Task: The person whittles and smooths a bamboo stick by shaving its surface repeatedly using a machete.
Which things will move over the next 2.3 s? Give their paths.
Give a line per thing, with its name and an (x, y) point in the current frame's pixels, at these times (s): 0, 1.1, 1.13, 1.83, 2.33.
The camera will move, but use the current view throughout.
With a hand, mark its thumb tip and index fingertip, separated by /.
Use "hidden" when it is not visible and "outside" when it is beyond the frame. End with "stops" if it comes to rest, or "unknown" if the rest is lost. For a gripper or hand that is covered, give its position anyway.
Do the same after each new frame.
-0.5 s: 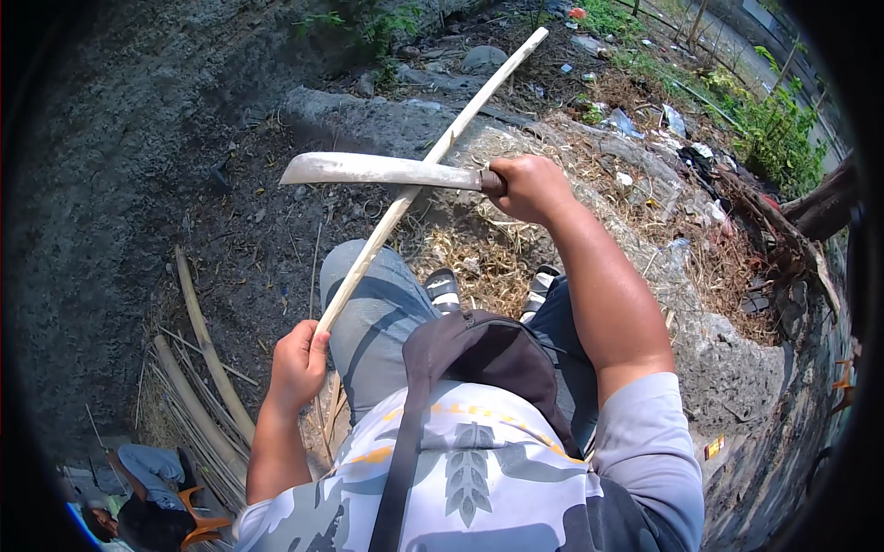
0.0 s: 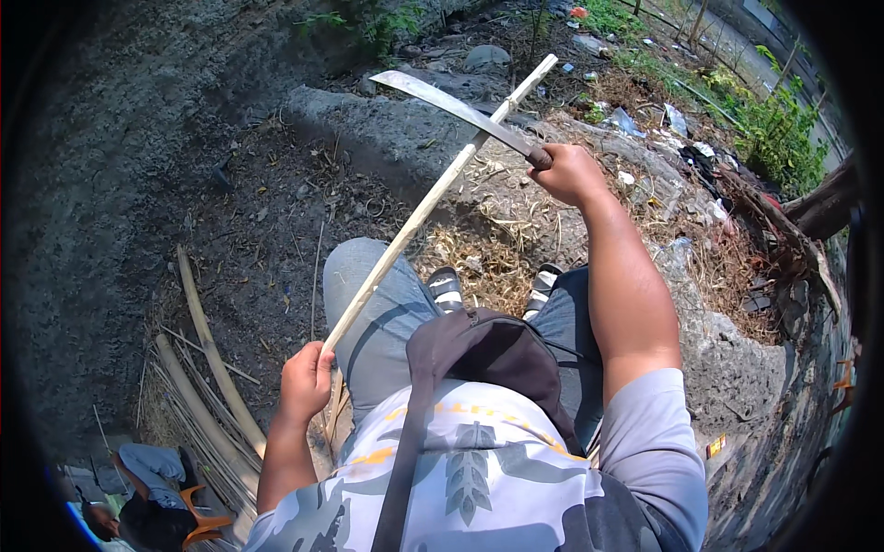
machete with dark handle: (467, 113) (391, 212) (394, 206) (397, 210) (483, 81)
long pale bamboo stick: (432, 197) (427, 171) (428, 172) (435, 173) (433, 181)
left hand: (330, 352)/(328, 353) (337, 350)/(339, 353) (337, 350)/(339, 353) (342, 338)/(344, 343) (336, 346)/(336, 349)
right hand: (532, 171)/(539, 164) (496, 199)/(498, 189) (498, 197)/(499, 187) (496, 197)/(497, 188) (535, 160)/(542, 154)

